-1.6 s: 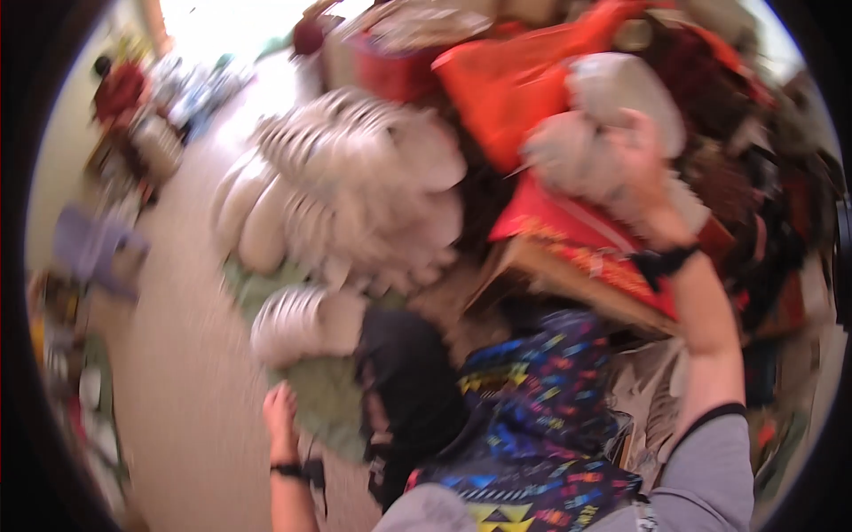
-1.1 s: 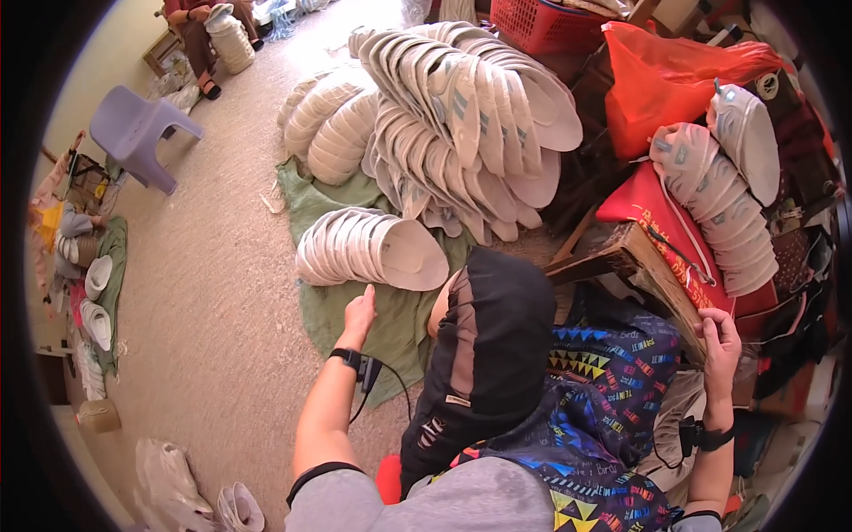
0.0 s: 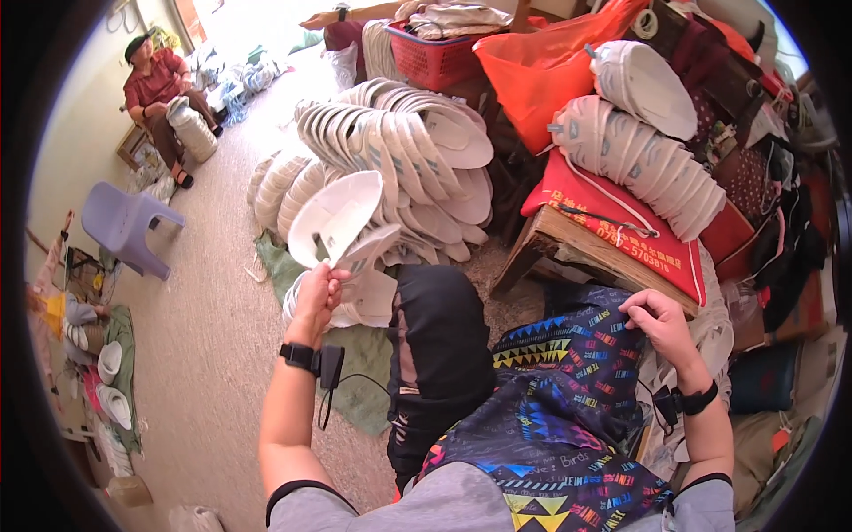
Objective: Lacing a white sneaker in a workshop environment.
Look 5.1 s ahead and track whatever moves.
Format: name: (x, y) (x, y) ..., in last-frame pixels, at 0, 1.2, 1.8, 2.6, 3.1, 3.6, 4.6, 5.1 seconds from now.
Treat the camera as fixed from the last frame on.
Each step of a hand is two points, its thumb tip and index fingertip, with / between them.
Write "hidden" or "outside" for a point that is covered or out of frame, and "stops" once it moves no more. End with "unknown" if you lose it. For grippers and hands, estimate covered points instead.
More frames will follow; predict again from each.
white sneaker upper: (334, 221) (622, 333) (612, 347) (597, 336) (600, 336) (597, 334) (680, 347) (680, 347)
left hand: (326, 260)/(344, 275) (584, 303)/(587, 278) (610, 334)/(609, 282) (593, 320)/(584, 276) (588, 326)/(583, 283) (579, 329)/(575, 293) (662, 392)/(661, 347) (577, 368)/(571, 379)
right hand: (633, 309)/(627, 308) (660, 341)/(642, 324) (648, 323)/(644, 301) (604, 420)/(605, 419) (598, 433)/(593, 438) (611, 450)/(609, 447) (656, 392)/(651, 388) (692, 371)/(693, 363)

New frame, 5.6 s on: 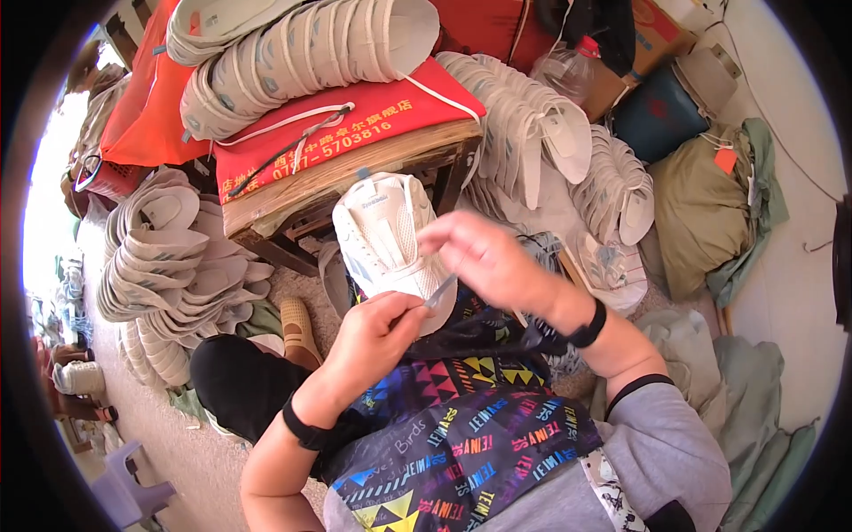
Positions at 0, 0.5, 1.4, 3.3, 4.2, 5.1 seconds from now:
grey-blue shoelace: (438, 293) (407, 266) (408, 267) (394, 268) (408, 261) (407, 264)
left hand: (419, 312)/(422, 312) (385, 283)/(368, 253) (392, 286)/(376, 251) (135, 418)/(130, 406) (372, 273)/(372, 279) (382, 281)/(373, 272)
right hand: (443, 252)/(427, 241) (428, 260)/(431, 252) (427, 256)/(437, 247) (675, 289)/(676, 293) (429, 252)/(432, 255) (438, 256)/(444, 257)

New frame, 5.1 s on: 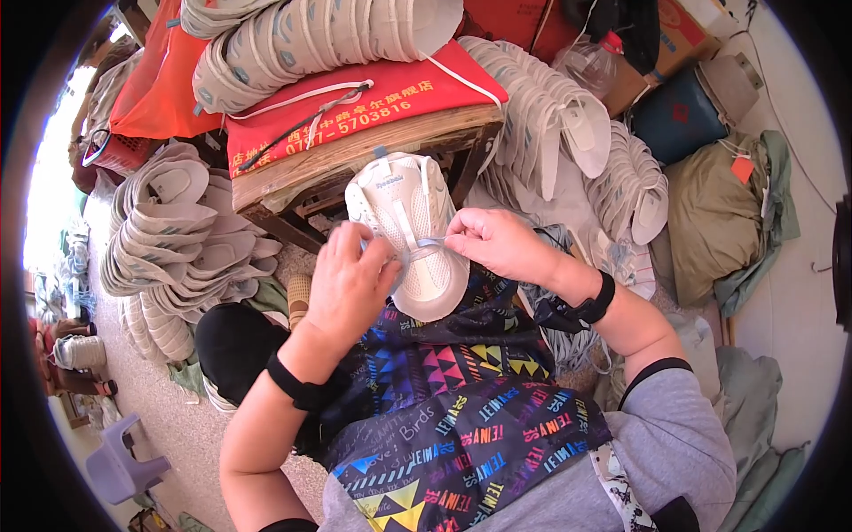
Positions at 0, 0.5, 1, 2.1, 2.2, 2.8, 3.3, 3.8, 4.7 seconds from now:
grey-blue shoelace: (418, 247) (415, 248) (409, 251) (413, 247) (415, 245) (431, 242) (408, 217) (391, 224) (483, 154)
left hand: (391, 264)/(382, 254) (376, 275)/(382, 253) (387, 268)/(386, 251) (383, 196)/(384, 200) (387, 190)/(389, 192) (424, 221)/(418, 216) (399, 226)/(392, 220) (395, 231)/(409, 230) (464, 299)/(481, 273)
right hand: (450, 241)/(455, 243) (442, 242)/(449, 243) (435, 237)/(441, 232) (453, 241)/(432, 219) (454, 243)/(435, 219) (447, 247)/(445, 222) (417, 229)/(426, 222) (398, 229)/(400, 229) unknown

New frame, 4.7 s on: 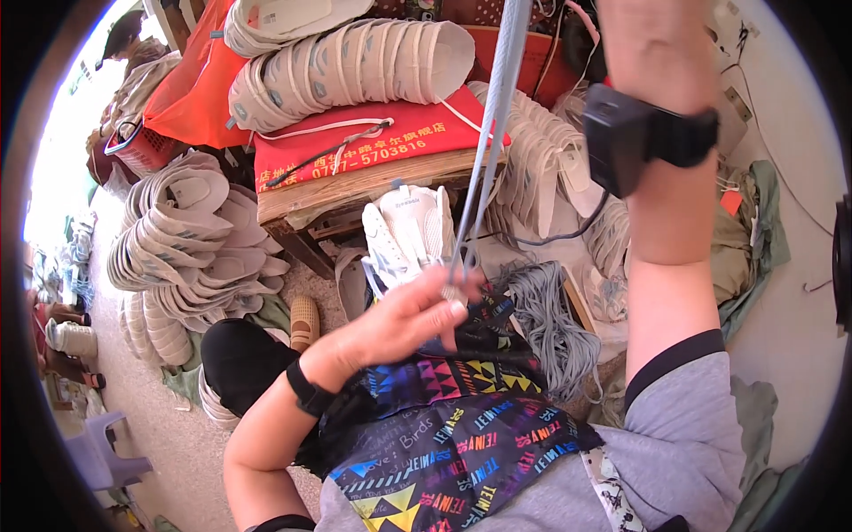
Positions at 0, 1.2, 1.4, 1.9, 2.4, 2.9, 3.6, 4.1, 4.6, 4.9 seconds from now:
grey-blue shoelace: (479, 186) (356, 184) (335, 187) (357, 201) (332, 171) (351, 232) (408, 272) (414, 266) stops
left hand: (461, 311)/(476, 292) (228, 2)/(239, 70) (220, 45)/(238, 89) (244, 32)/(271, 83) (176, 13)/(202, 69) (143, 211)/(150, 212) (116, 349)/(114, 347) (183, 251)/(195, 245) (382, 271)/(387, 285) (390, 275)/(393, 291)
right hand: outside (413, 176)/(415, 191) (412, 284)/(409, 270) (403, 317)/(407, 307) (411, 289)/(406, 266) (434, 184)/(412, 181) (630, 172)/(626, 164) (629, 206)/(624, 201) (447, 250)/(449, 256) (446, 249)/(449, 257)

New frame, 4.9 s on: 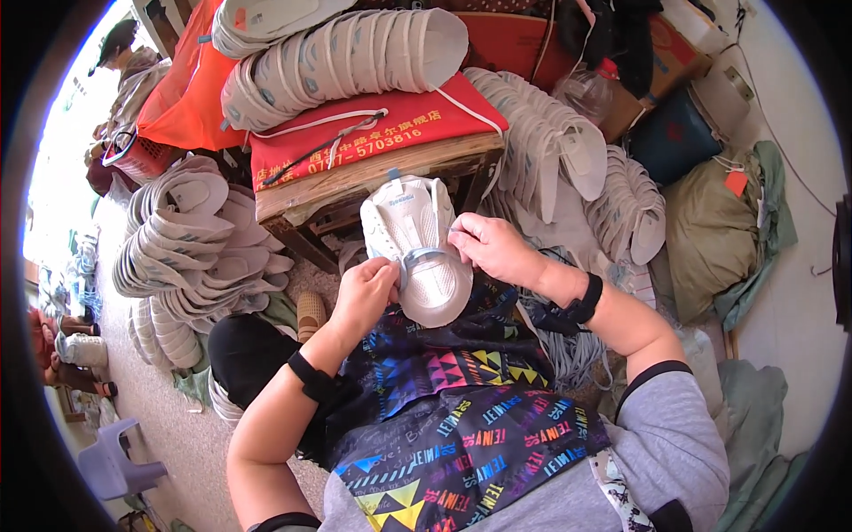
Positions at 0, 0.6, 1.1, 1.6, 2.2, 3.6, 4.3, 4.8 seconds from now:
grey-blue shoelace: (422, 257) (425, 255) (418, 259) (420, 260) (422, 259) (512, 294) (376, 214) (335, 151)
left hand: (395, 265)/(398, 282) (399, 262)/(386, 272) (381, 259)/(394, 239) (387, 273)/(388, 251) (399, 256)/(388, 262) (504, 325)/(492, 347) (245, 48)/(323, 81) unknown
right hand: (451, 237)/(455, 245) (451, 247)/(458, 257) (444, 245)/(455, 248) (448, 238)/(425, 217) (425, 245)/(437, 239) unknown

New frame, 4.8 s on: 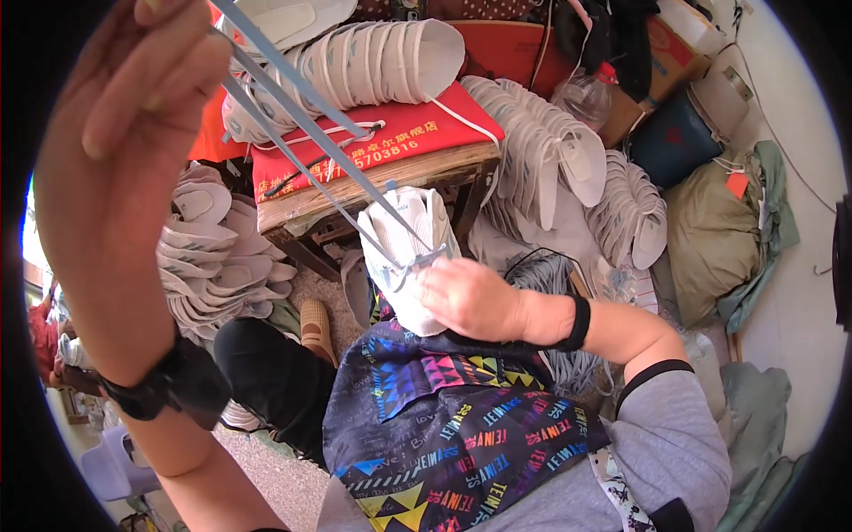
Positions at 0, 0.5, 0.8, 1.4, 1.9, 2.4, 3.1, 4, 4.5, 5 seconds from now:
grey-blue shoelace: (333, 166) (322, 141) (415, 244) (422, 254) (415, 262) stops
right hand: (436, 305)/(429, 289) (384, 246)/(378, 240) (480, 133)/(477, 146) (647, 119)/(641, 116) (561, 154)/(557, 158) (454, 242)/(456, 240) (448, 249)/(457, 248) (445, 247)/(443, 237) (430, 253)/(436, 248) (392, 218)/(391, 232)

